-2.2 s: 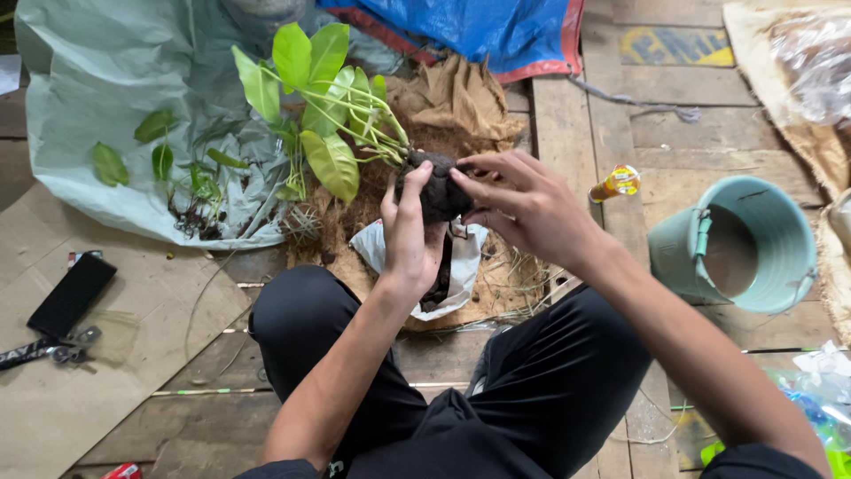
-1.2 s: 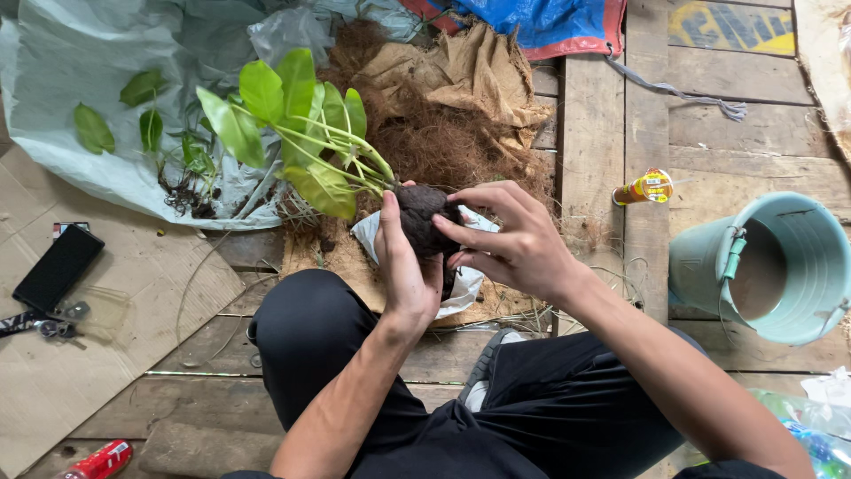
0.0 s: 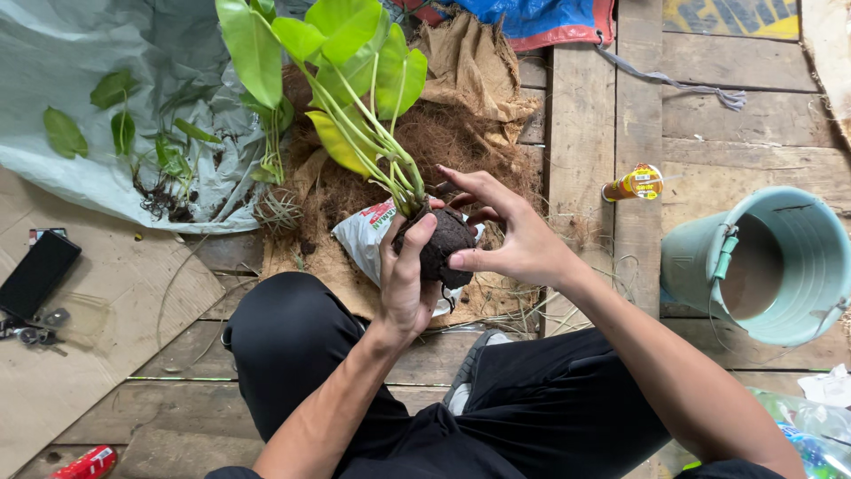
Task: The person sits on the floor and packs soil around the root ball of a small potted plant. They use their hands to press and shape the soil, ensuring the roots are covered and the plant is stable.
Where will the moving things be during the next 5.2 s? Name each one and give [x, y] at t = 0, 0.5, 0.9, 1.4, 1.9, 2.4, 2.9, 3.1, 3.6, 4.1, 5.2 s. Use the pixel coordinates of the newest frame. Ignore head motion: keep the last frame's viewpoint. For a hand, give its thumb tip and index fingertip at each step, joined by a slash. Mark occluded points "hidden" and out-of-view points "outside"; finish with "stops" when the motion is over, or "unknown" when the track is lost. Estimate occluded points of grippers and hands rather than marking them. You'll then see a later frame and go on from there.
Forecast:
green leafy plant with soil root ball: [437, 242] [423, 232] [420, 230] [427, 228] [431, 227] [425, 227] [421, 233] [417, 237] [423, 235] [430, 233] [461, 241]
left hand: [428, 222]/[440, 207] [410, 218]/[417, 196] [404, 216]/[412, 194] [415, 214]/[421, 192] [420, 211]/[424, 190] [408, 208]/[413, 187] [406, 219]/[409, 197] [416, 229]/[406, 200] [464, 262]/[432, 210] [467, 251]/[432, 206] [499, 263]/[465, 223]
right hand: [450, 266]/[442, 169] [447, 242]/[441, 175] [464, 226]/[467, 210] [446, 268]/[437, 176] [455, 283]/[440, 190] [454, 283]/[432, 190] [446, 271]/[421, 196] [443, 273]/[421, 201] [464, 248]/[439, 204] [468, 244]/[445, 206] [478, 184]/[471, 199]

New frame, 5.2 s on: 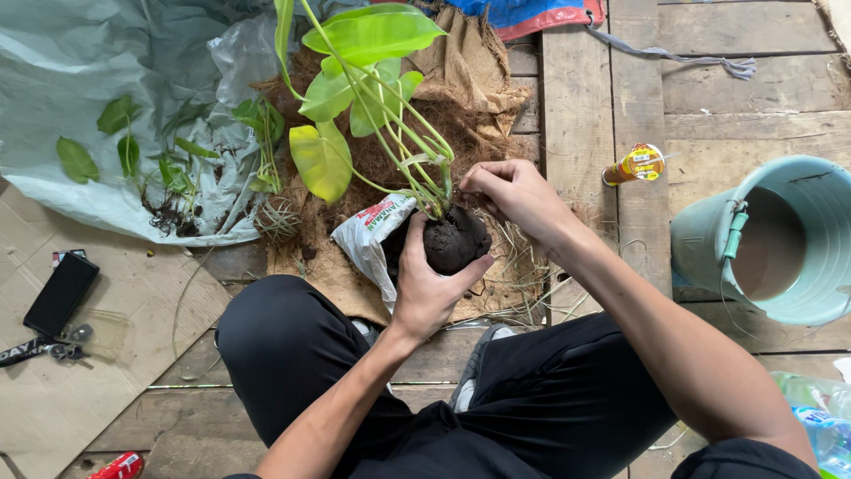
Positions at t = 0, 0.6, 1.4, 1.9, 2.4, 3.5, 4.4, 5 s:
green leafy plant with soil root ball: [452, 239] [422, 233] [415, 230] [405, 227] [409, 225] [405, 241] [411, 236] [415, 239]
left hand: [490, 258]/[455, 222] [460, 252]/[419, 201] [393, 235]/[389, 195] [384, 231]/[382, 192] [386, 231]/[388, 192] [399, 225]/[395, 202] [409, 228]/[398, 204] [419, 233]/[405, 207]
right hand: [466, 181]/[461, 196] [464, 179]/[460, 156] [461, 240]/[460, 215] [481, 203]/[478, 194] [466, 209]/[465, 202] [443, 273]/[416, 188] [438, 279]/[429, 175] [446, 266]/[438, 182]

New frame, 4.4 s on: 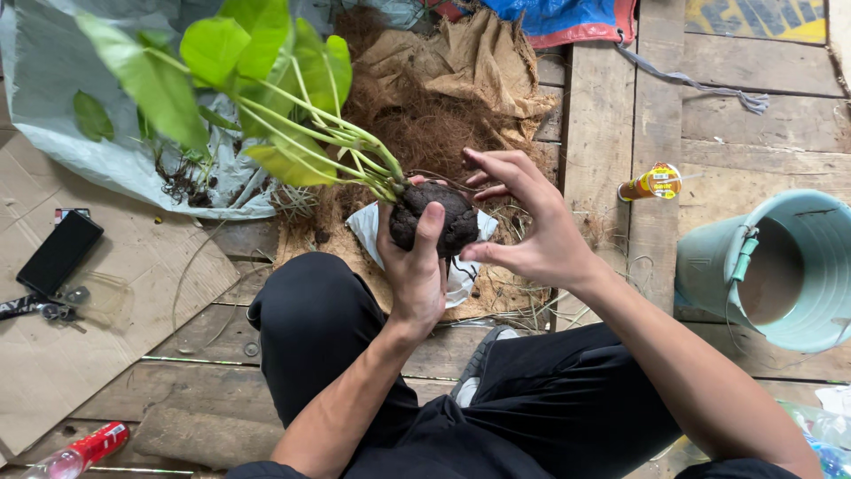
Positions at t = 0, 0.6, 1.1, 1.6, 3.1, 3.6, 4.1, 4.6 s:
green leafy plant with soil root ball: [433, 217] [438, 221] [444, 230] [447, 220] [461, 209] [460, 219] [451, 228] [475, 217]
left hand: [435, 208]/[423, 184] [444, 214]/[429, 188] [452, 228]/[442, 196] [430, 212]/[442, 184] [403, 198]/[432, 158] [424, 206]/[422, 153] [402, 181]/[451, 143] [412, 191]/[445, 150]
right hand: [458, 263]/[462, 156] [468, 250]/[468, 164] [478, 251]/[463, 160] [502, 166]/[472, 140] [481, 160]/[444, 156] [482, 186]/[450, 192] [465, 190]/[443, 191] [503, 154]/[449, 156]

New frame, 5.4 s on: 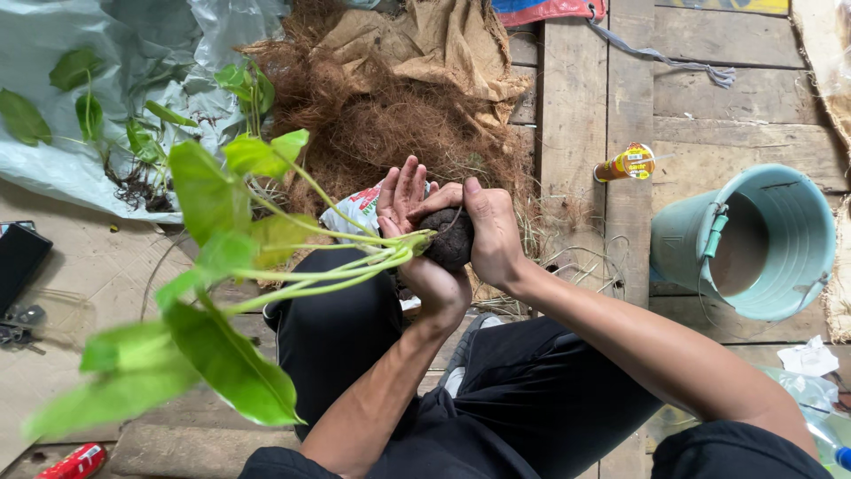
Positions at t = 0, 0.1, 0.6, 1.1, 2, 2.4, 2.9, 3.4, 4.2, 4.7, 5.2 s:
green leafy plant with soil root ball: [445, 238] [451, 233] [417, 214] [414, 225] [431, 210] [426, 231] [414, 223] [421, 222] [418, 221] [423, 226] [436, 228]
left hand: [380, 219]/[397, 166] [376, 212]/[403, 163] [371, 189]/[401, 147] [361, 195]/[410, 162] [384, 211]/[386, 164] [370, 205]/[433, 185] [372, 200]/[412, 181] [379, 201]/[416, 181] [377, 198]/[413, 180] [384, 202]/[422, 184] [395, 197]/[439, 190]
right hand: [472, 181]/[425, 214] [478, 171]/[428, 208] [452, 207]/[423, 168] [415, 267]/[410, 174] [458, 219]/[438, 162] [458, 247]/[439, 189] [459, 257]/[445, 227] [469, 217]/[470, 202] [523, 149]/[520, 138] [530, 147]/[536, 141] [486, 194]/[475, 180]

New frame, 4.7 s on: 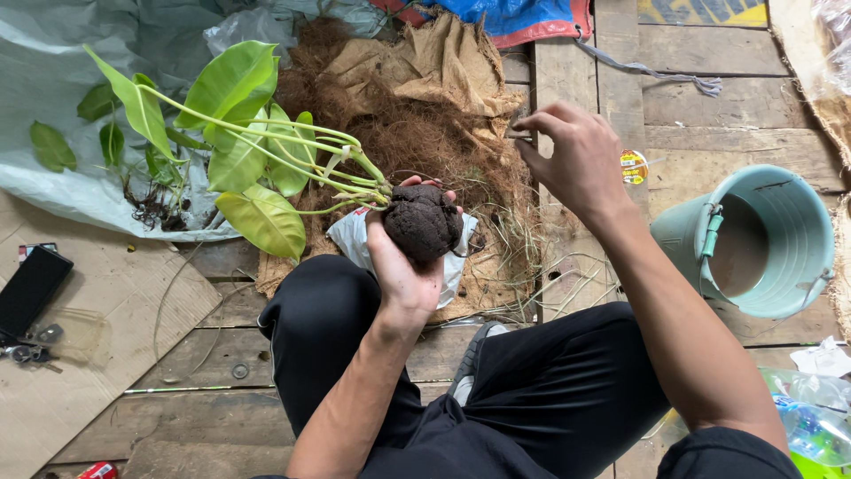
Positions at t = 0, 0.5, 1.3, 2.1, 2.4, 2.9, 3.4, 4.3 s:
left hand: [382, 200]/[417, 181] [392, 195]/[433, 186] [378, 183]/[418, 164] [371, 194]/[413, 168] [386, 192]/[429, 171] [380, 192]/[413, 173] [371, 198]/[400, 176] [380, 195]/[410, 178]
right hand: [519, 143]/[524, 137] [478, 186]/[467, 175] [467, 188]/[461, 178] [460, 212]/[463, 198] [457, 213]/[471, 200] [470, 207]/[461, 190] [454, 233]/[443, 212] [485, 163]/[477, 149]

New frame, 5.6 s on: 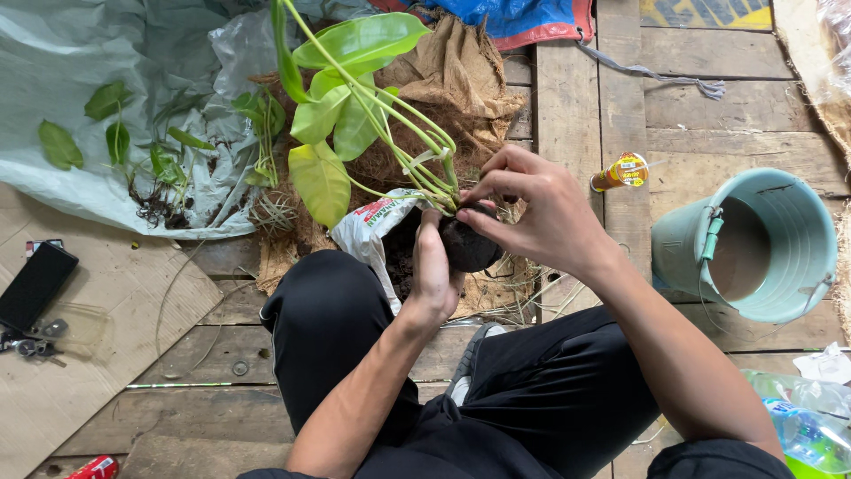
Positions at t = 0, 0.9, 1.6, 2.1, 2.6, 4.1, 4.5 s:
green leafy plant with soil root ball: [467, 238] [466, 232] [432, 254] [433, 197] [432, 191] [446, 197] [453, 204]
left hand: [432, 205]/[470, 199] [430, 200]/[469, 195] [389, 215]/[444, 216] [397, 141]/[450, 156] [405, 139]/[443, 152] [427, 144]/[465, 160] [445, 149]/[473, 170]
right hand: [466, 217]/[467, 197] [494, 171]/[491, 170] [505, 166]/[500, 151] [501, 156]/[489, 135] [474, 184]/[454, 157] [474, 174]/[479, 158] [469, 183]/[479, 168]

